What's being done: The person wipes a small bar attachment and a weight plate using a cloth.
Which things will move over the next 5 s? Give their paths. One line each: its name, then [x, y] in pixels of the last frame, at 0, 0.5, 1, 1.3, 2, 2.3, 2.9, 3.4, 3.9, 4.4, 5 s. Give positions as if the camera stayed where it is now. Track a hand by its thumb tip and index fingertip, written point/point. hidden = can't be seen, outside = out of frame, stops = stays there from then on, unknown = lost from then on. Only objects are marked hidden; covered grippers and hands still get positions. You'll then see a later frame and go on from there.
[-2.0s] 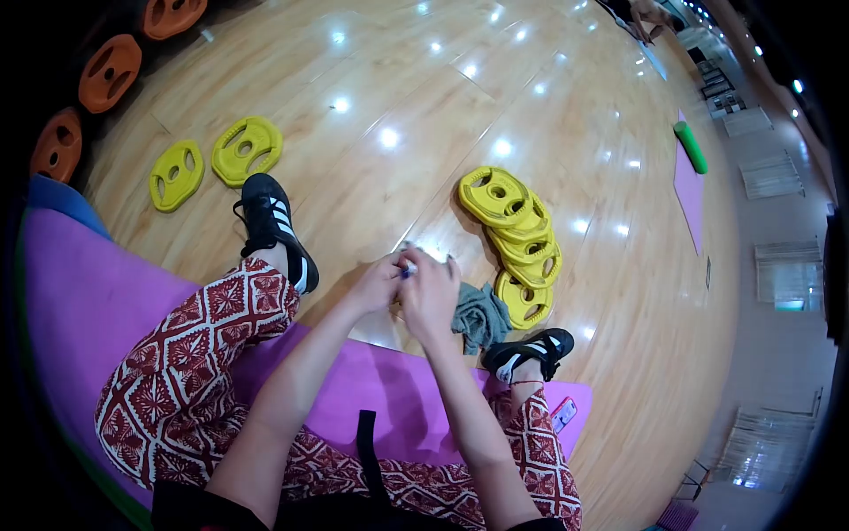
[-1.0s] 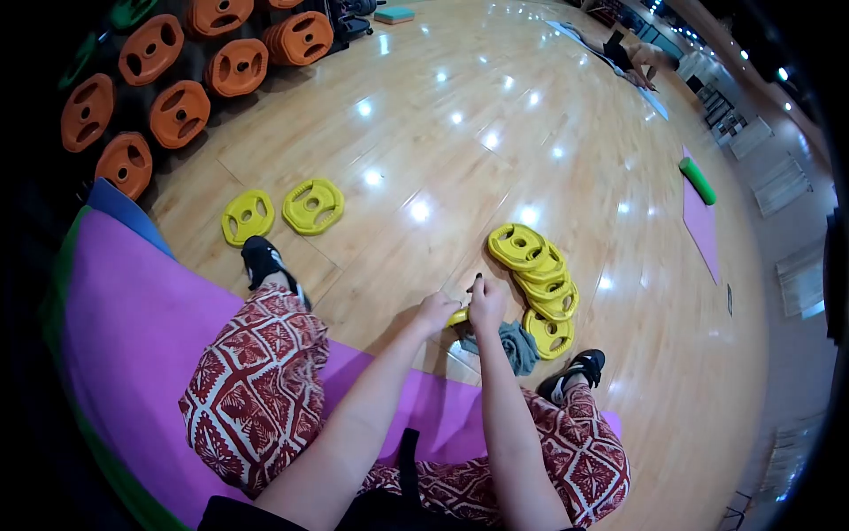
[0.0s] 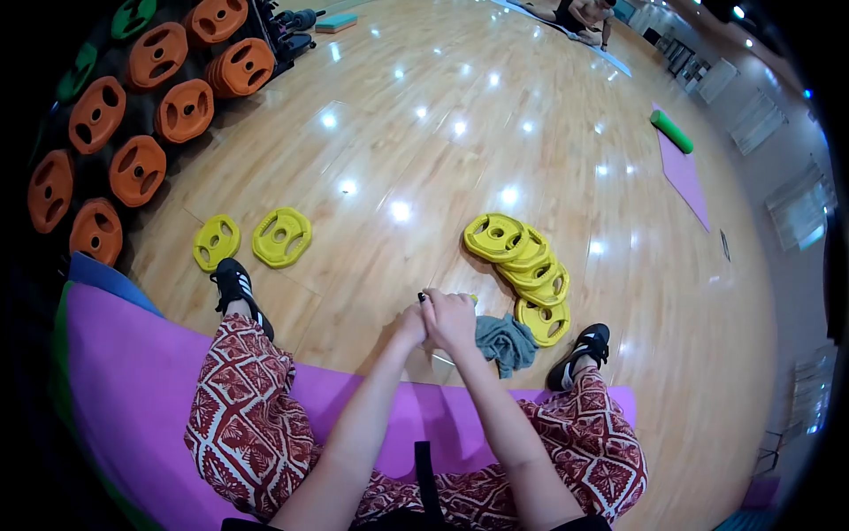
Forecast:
yellow weight plate: [467, 301] [464, 301] [461, 302] [465, 297] [471, 301] [473, 301] hidden hidden [444, 316] [425, 312] [447, 316]
left hand: [429, 307]/[433, 315] [421, 299]/[422, 313] [427, 301]/[433, 302] [427, 300]/[430, 303] [430, 307]/[429, 314] [437, 302]/[439, 306] [430, 306]/[437, 314] [428, 307]/[431, 305] [424, 303]/[423, 310] [410, 302]/[410, 312] [430, 304]/[430, 313]
right hand: [427, 297]/[433, 292] [420, 284]/[424, 287] [407, 306]/[415, 286] [422, 289]/[423, 293] [424, 291]/[426, 285] [425, 287]/[429, 285] [434, 300]/[434, 293] [422, 310]/[419, 295] [469, 277]/[449, 283] [424, 305]/[427, 289] [476, 285]/[462, 282]

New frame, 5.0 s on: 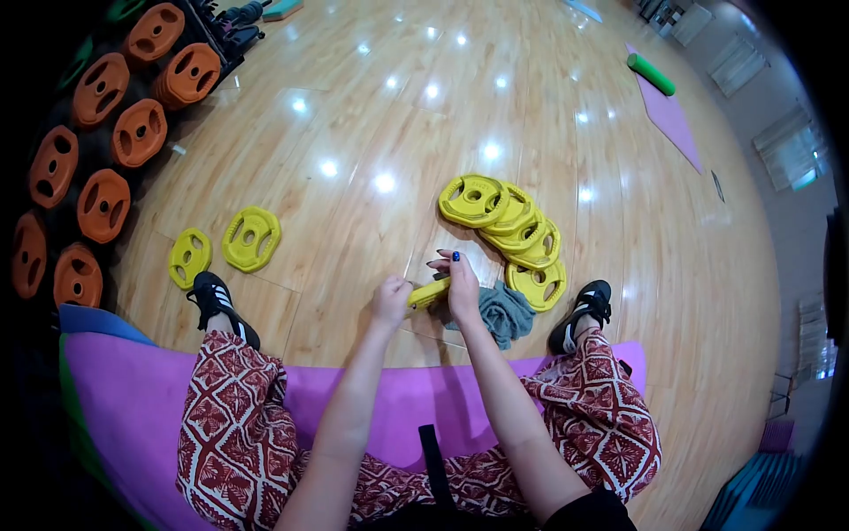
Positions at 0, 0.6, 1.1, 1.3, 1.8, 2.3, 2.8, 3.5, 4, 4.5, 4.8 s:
grey-green cloth: [503, 313] [491, 311] [500, 312] [502, 311] [504, 307] [506, 312] [501, 313] [541, 313] [503, 309] [484, 308] [493, 311]
left hand: [409, 284]/[410, 293] [410, 285]/[413, 296] [410, 294]/[408, 304] [405, 291]/[405, 300] [401, 284]/[413, 287] [413, 303]/[416, 309] [409, 273]/[399, 292] [411, 280]/[413, 297] [406, 290]/[404, 306] stops
right hand: [455, 256]/[439, 255] [416, 275]/[413, 264] [467, 269]/[447, 269] [460, 266]/[445, 260] [409, 278]/[415, 286] [470, 268]/[444, 272] [435, 262]/[422, 260] [514, 238]/[497, 234] [424, 267]/[423, 275] [404, 279]/[395, 276] [422, 263]/[414, 268]

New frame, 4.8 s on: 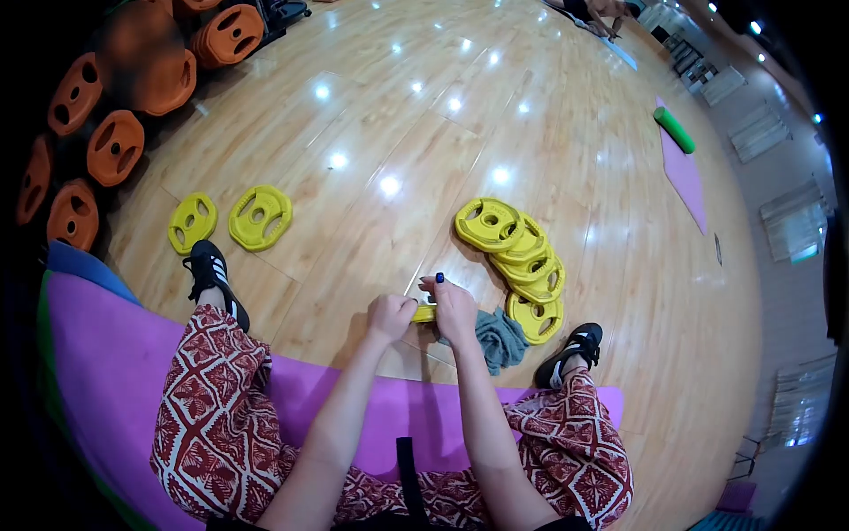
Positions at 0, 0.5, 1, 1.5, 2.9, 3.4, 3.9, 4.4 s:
yellow weight plate: [424, 313] [421, 314] [418, 314] hidden hidden [402, 307] [399, 305] [413, 314]
left hand: [415, 302]/[410, 311] [415, 306]/[410, 317] [395, 293]/[393, 296] [389, 297]/[385, 305] [382, 291]/[381, 300] [376, 295]/[379, 298] [379, 289]/[381, 292] [382, 298]/[385, 301]
right hand: [438, 279]/[426, 282] [422, 287]/[413, 285] [447, 283]/[428, 286] [402, 286]/[406, 273] [386, 291]/[385, 277] [430, 274]/[413, 268] [416, 281]/[408, 278] [443, 291]/[418, 292]

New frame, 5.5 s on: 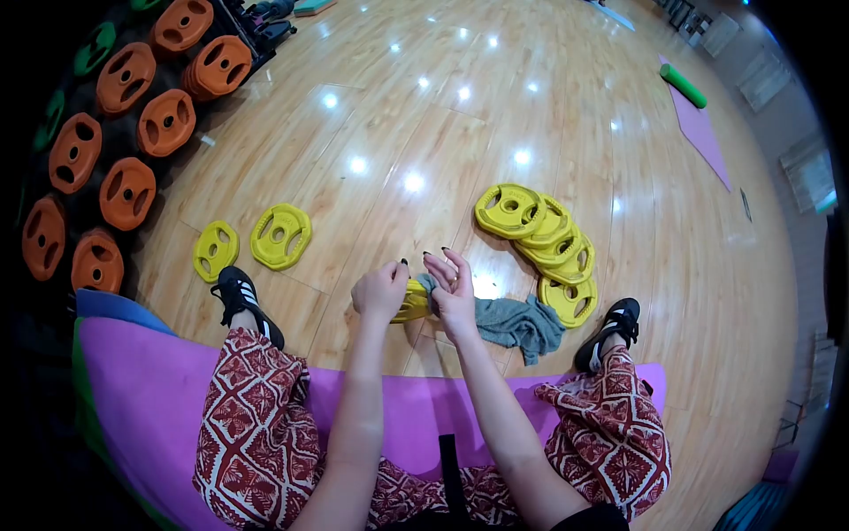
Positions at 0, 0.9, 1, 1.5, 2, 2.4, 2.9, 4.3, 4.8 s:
yellow weight plate: [413, 301] [419, 312] [426, 314] [439, 320] [430, 323] hidden hidden [436, 315] [439, 320]
grey-green cloth: [515, 323] [513, 327] [519, 330] [521, 333] [508, 340] [517, 340] [514, 331] stops
left hand: [402, 264]/[397, 273] [402, 275]/[398, 284] [402, 280]/[405, 293] [422, 295]/[432, 300] [425, 304]/[420, 315] [438, 323]/[426, 340] [441, 332]/[442, 329] [446, 329]/[442, 320] [454, 331]/[438, 328]
right hand: [435, 291]/[444, 250] [457, 282]/[434, 286] [461, 278]/[442, 287] [460, 289]/[456, 282] [435, 307]/[450, 279] [476, 303]/[487, 282] [455, 313]/[452, 320] [458, 326]/[480, 310] [462, 312]/[473, 308]

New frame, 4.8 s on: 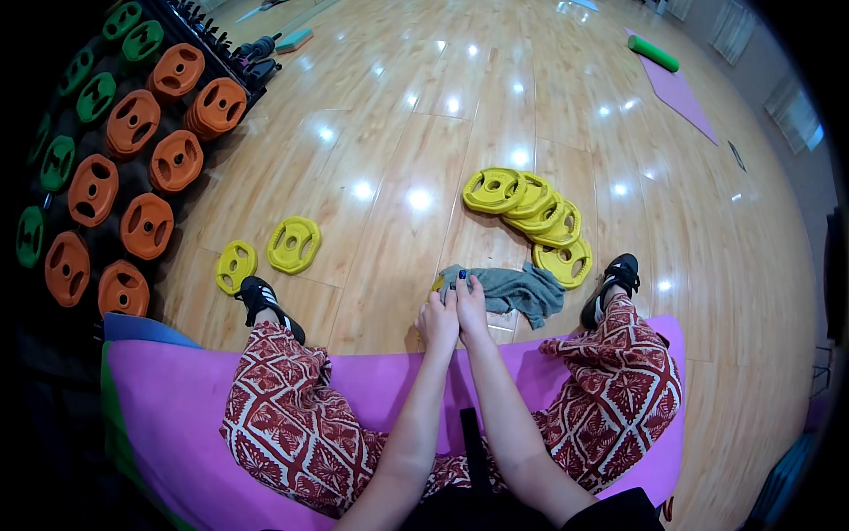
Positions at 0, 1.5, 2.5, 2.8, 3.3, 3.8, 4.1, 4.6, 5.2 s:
yellow weight plate: [438, 287] [441, 302] [433, 314] [430, 300] [434, 294] [425, 297] [429, 298] [441, 299] [438, 302]
left hand: [452, 293]/[440, 296] [412, 290]/[437, 298] [414, 308]/[428, 312] [409, 303]/[423, 305] [414, 294]/[427, 304] [411, 313]/[424, 317] [414, 315]/[425, 320] [432, 314]/[438, 323] [424, 317]/[430, 326]
right hand: [457, 276]/[470, 276] [452, 280]/[450, 275] [436, 289]/[447, 276] [434, 292]/[438, 276] [438, 289]/[436, 278] [421, 291]/[431, 304] [428, 305]/[426, 309] [449, 287]/[451, 315] [443, 292]/[445, 317]

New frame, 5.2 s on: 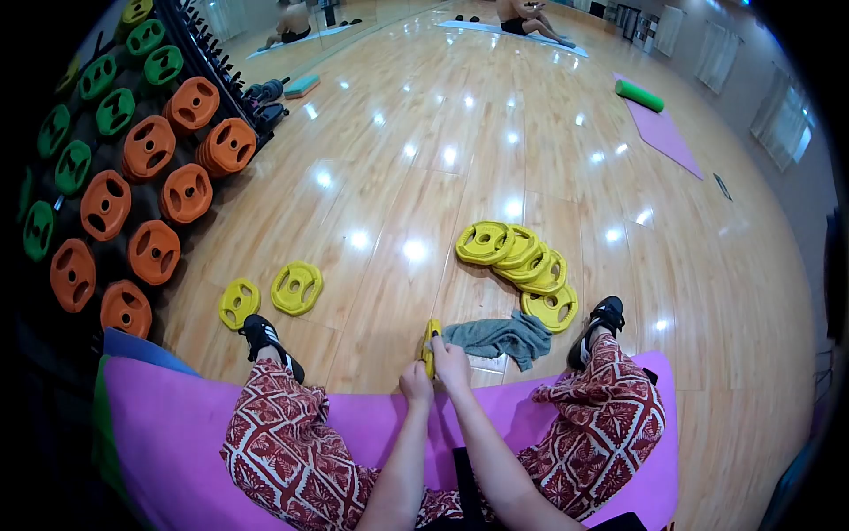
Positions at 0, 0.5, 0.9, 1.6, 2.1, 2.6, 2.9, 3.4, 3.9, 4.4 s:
yellow weight plate: [431, 346] [441, 348] [422, 344] [428, 343] [411, 349] [420, 356] [434, 354] [424, 355] [414, 356] [410, 349]
grey-green cloth: [501, 339] [508, 338] [496, 339] [498, 338] [499, 337] [492, 342] [503, 343] [496, 340] [488, 340] [481, 338]
left hand: [418, 360]/[423, 368] [441, 357]/[440, 367] [413, 354]/[421, 364] [419, 352]/[425, 363] [385, 346]/[397, 357] [411, 346]/[412, 358] [416, 349]/[414, 361] [407, 352]/[407, 363] [401, 349]/[403, 359] [388, 351]/[394, 360]
right hand: [435, 336]/[437, 359] [462, 339]/[451, 345] [426, 344]/[424, 354] [434, 335]/[436, 349] [431, 329]/[431, 321] [425, 340]/[423, 337] [450, 333]/[442, 334] [437, 338]/[431, 330] [423, 347]/[419, 337] [413, 353]/[410, 339]

